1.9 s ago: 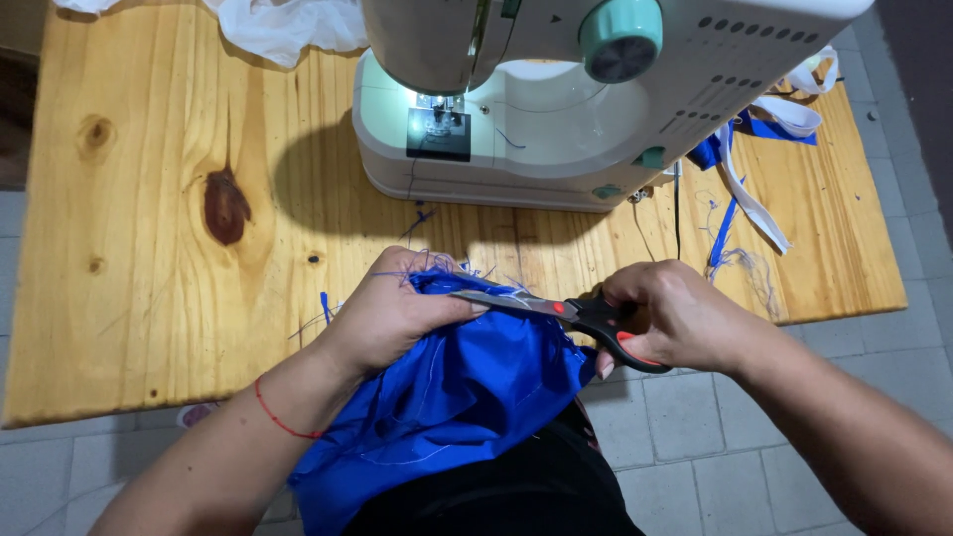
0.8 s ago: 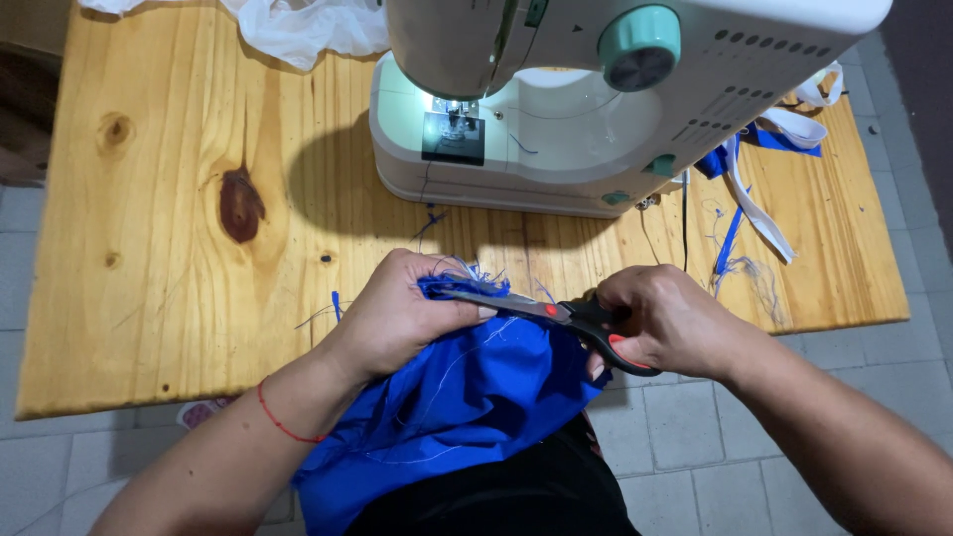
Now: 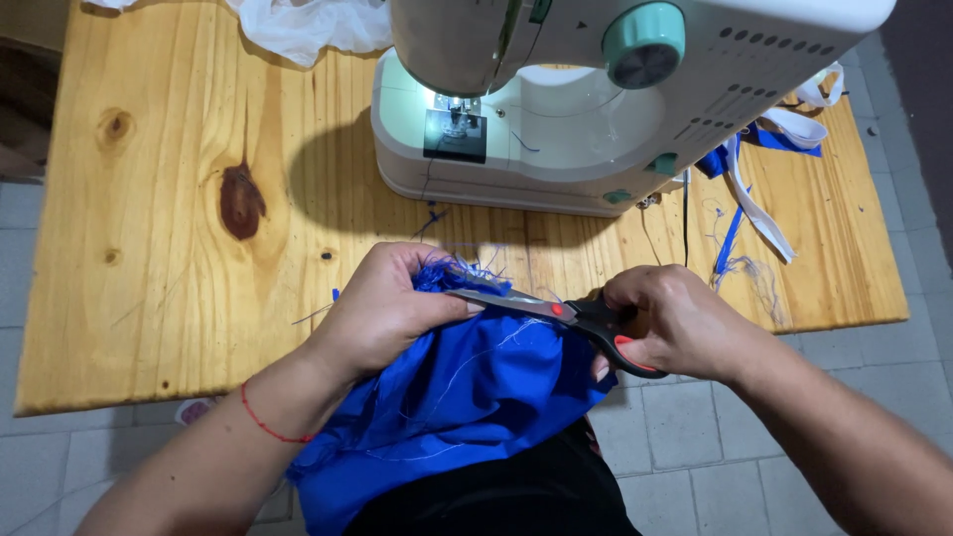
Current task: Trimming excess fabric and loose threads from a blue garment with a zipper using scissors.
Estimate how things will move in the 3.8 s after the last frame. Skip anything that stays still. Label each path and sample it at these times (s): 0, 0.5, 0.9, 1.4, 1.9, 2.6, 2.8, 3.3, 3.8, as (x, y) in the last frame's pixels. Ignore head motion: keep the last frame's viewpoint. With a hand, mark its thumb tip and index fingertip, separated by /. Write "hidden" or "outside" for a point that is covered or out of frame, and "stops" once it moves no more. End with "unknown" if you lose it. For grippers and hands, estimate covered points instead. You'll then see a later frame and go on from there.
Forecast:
black and red scissors: (560, 310) (570, 309) (566, 316) (558, 314) (554, 308) (543, 306) (552, 309) (536, 308) (549, 309)
blue garment with white zipper: (454, 392) (447, 391) (446, 395) (446, 396) (444, 394) (439, 398) stops
left hand: (485, 306)/(477, 294) (459, 331)/(452, 310) (479, 325)/(473, 310) (476, 312)/(476, 299) (468, 315)/(471, 300) (484, 313)/(478, 311) (469, 311)/(473, 300) (470, 315)/(467, 311) (460, 306)/(463, 291)
right hand: (588, 363)/(614, 331) (594, 365)/(623, 337) (588, 371)/(620, 341) (584, 374)/(612, 335) (577, 364)/(605, 332) (568, 365)/(596, 330) (580, 361)/(608, 334) (568, 363)/(585, 326) (580, 355)/(593, 326)

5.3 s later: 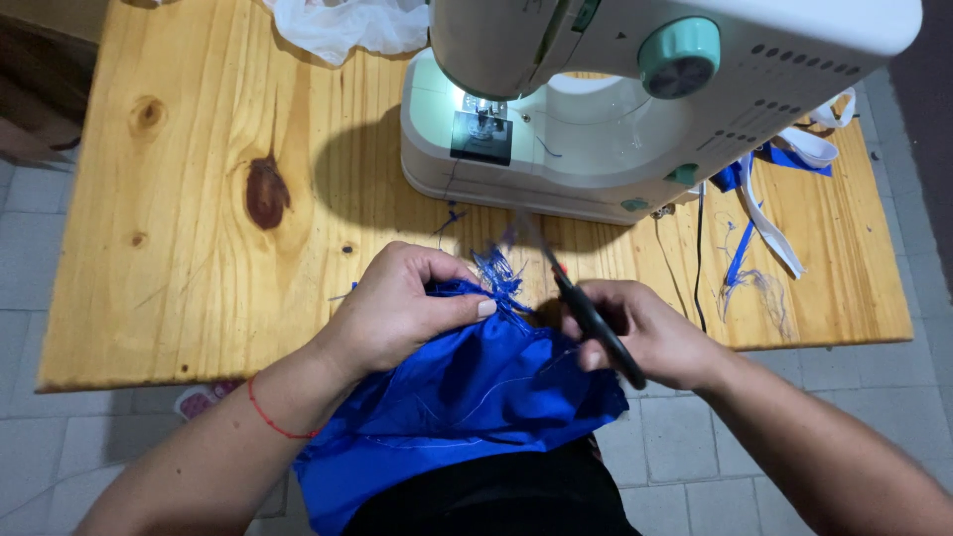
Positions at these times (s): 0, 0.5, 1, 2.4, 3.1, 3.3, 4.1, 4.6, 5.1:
black and red scissors: (563, 277) (624, 275) (897, 279) (617, 334) (596, 337) (595, 338) (591, 338) (593, 340) (583, 332)
blue garment with white zipper: (459, 396) (434, 421) (464, 519) (480, 391) stops
left hand: (496, 311)/(496, 302) (430, 322)/(470, 351) (504, 463)/(377, 460) (530, 338)/(523, 322) (535, 324)/(532, 312) (532, 324)/(533, 312) (535, 323)/(538, 308) (523, 316)/(521, 306) (536, 318)/(536, 308)
right hand: (571, 363)/(574, 333) (533, 407)/(539, 376) (685, 380)/(705, 348) (637, 413)/(644, 349) (618, 405)/(641, 367) (613, 406)/(639, 371) (608, 399)/(643, 375) (611, 405)/(639, 375) (601, 383)/(632, 364)

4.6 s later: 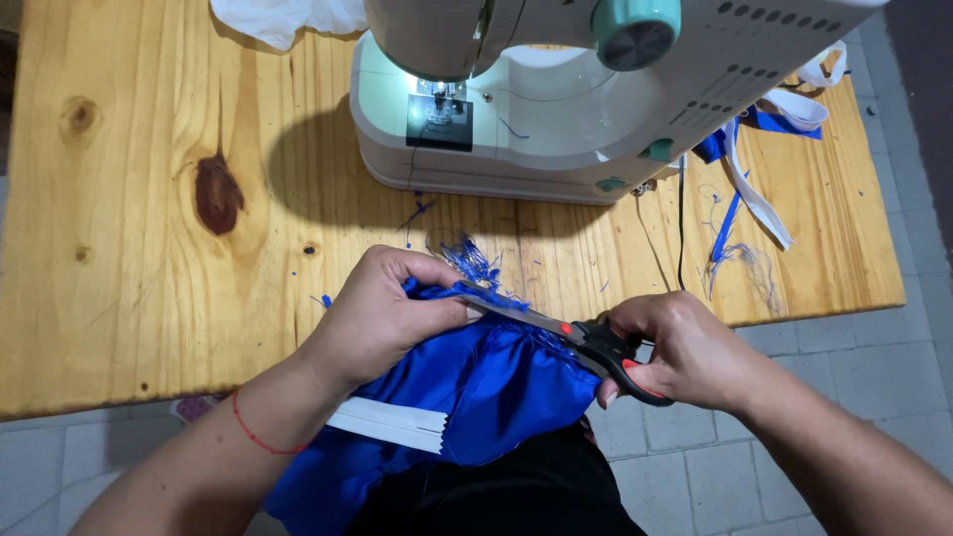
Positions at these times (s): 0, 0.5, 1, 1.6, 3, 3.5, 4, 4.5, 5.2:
black and red scissors: (567, 329) (557, 321) (566, 328) (555, 328) (554, 326) (565, 323) (553, 325) (547, 326) (583, 273)
blue garment with white zipper: (442, 396) (443, 394) (433, 394) (437, 400) (434, 400) (426, 399) (429, 401) (427, 404) (388, 470)
left hand: (485, 312)/(483, 302) (496, 316)/(498, 304) (474, 323)/(468, 308) (490, 316)/(487, 302) (474, 329)/(474, 321) (458, 328)/(460, 314) (470, 329)/(466, 324) (475, 339)/(468, 334) (433, 327)/(446, 362)
right hand: (586, 396)/(616, 363) (576, 373)/(608, 351) (583, 379)/(617, 357) (570, 392)/(597, 354) (574, 389)/(602, 353) (588, 382)/(621, 355) (574, 389)/(606, 354) (567, 391)/(606, 356) (487, 417)/(496, 382)

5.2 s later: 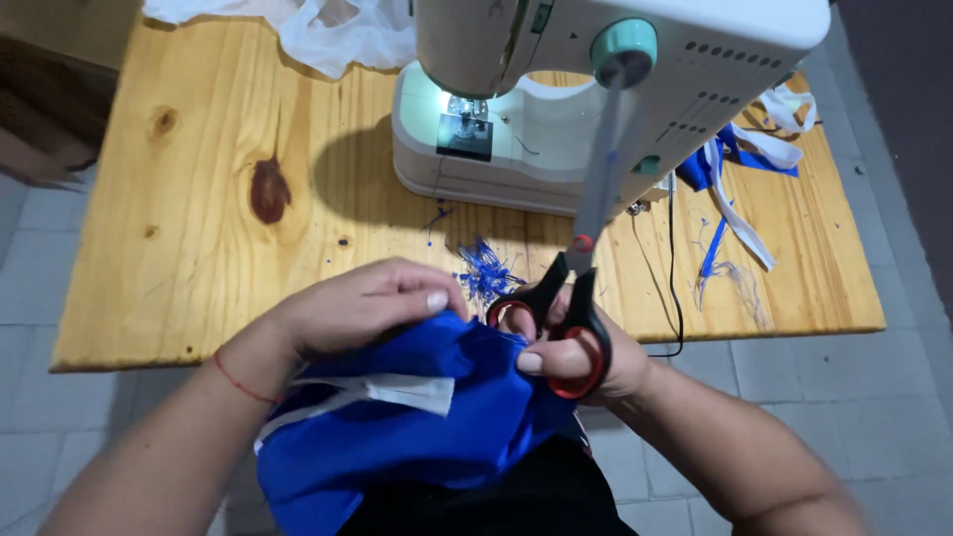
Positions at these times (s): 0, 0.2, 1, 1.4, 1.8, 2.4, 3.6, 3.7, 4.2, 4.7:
black and red scissors: (582, 247) (632, 260) (646, 228) (609, 219) (583, 247) (585, 281) (560, 314) stops
blue garment with white zipper: (410, 409) (407, 450) (449, 374) (454, 364) (448, 365) (447, 372) (447, 372) (448, 370) (445, 369) (440, 375)
left hand: (454, 290)/(463, 322) (461, 394)/(488, 396) (481, 289)/(481, 292) (510, 310)/(501, 287) (506, 291)/(505, 283) (505, 297)/(502, 283) (495, 301)/(498, 288) (499, 298)/(501, 289) (488, 294)/(481, 292) (473, 296)/(478, 276)
right hand: (497, 367)/(506, 343) (551, 408)/(552, 376) (564, 311)/(576, 296) (537, 291)/(549, 280) (533, 301)/(546, 287) (594, 350)/(611, 292) (585, 370)/(610, 336) stops

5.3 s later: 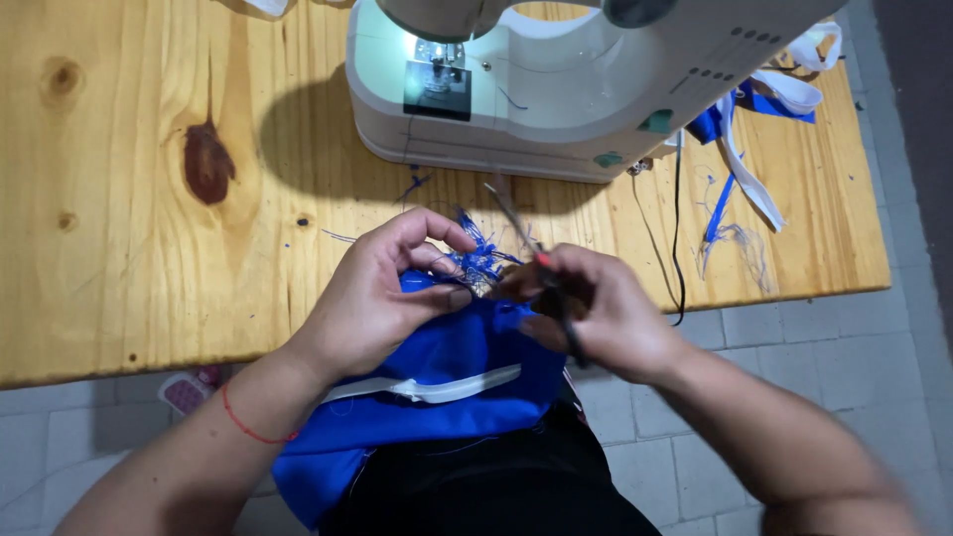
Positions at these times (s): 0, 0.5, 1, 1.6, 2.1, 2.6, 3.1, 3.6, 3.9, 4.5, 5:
black and red scissors: (543, 262) (565, 247) (539, 262) (571, 333) (539, 328) (542, 326) (527, 318) (509, 316) (549, 273) (523, 213) (523, 213)
blue garment with white zipper: (424, 381) (403, 395) (418, 409) (421, 401) (415, 402) (412, 404) (407, 406) (403, 408) (403, 407) (393, 405) (405, 411)
left hand: (477, 305)/(477, 245) (410, 331)/(410, 328) (471, 326)/(483, 322) (455, 307)/(461, 310) (461, 311)/(469, 315) (456, 310)/(461, 307) (465, 313)/(468, 319) (474, 313)/(469, 326) (457, 319)/(460, 324) (408, 305)/(438, 298) (442, 347)/(440, 333)
right hand: (506, 332)/(518, 290) (496, 327)/(510, 309) (495, 328)/(507, 306) (591, 413)/(609, 351) (557, 396)/(590, 359) (558, 397)/(593, 366) (542, 385)/(579, 355) (529, 389)/(566, 365) (546, 355)/(586, 345) (477, 344)/(456, 290) (460, 332)/(454, 325)

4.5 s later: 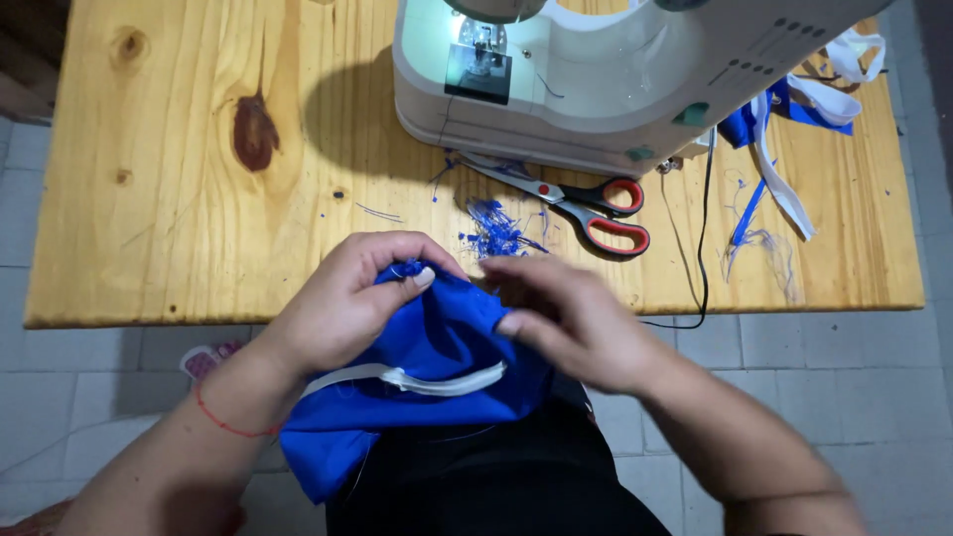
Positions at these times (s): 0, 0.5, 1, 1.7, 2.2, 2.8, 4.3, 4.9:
blue garment with white zipper: (417, 369) (427, 376) (435, 380) (451, 380) (448, 379) (447, 378) (451, 383) (453, 387)
left hand: (439, 274)/(468, 270) (468, 318)/(466, 305) (487, 322)/(488, 309) (493, 316)/(497, 307) (493, 316)/(500, 304) (483, 304)/(496, 301) (493, 315)/(499, 310) (494, 313)/(501, 310)
right hand: (501, 318)/(484, 266) (486, 305)/(480, 298) (498, 318)/(498, 313) (503, 311)/(503, 314) (521, 307)/(517, 307) (509, 310)/(509, 310) (506, 316)/(515, 321) (507, 304)/(511, 311)

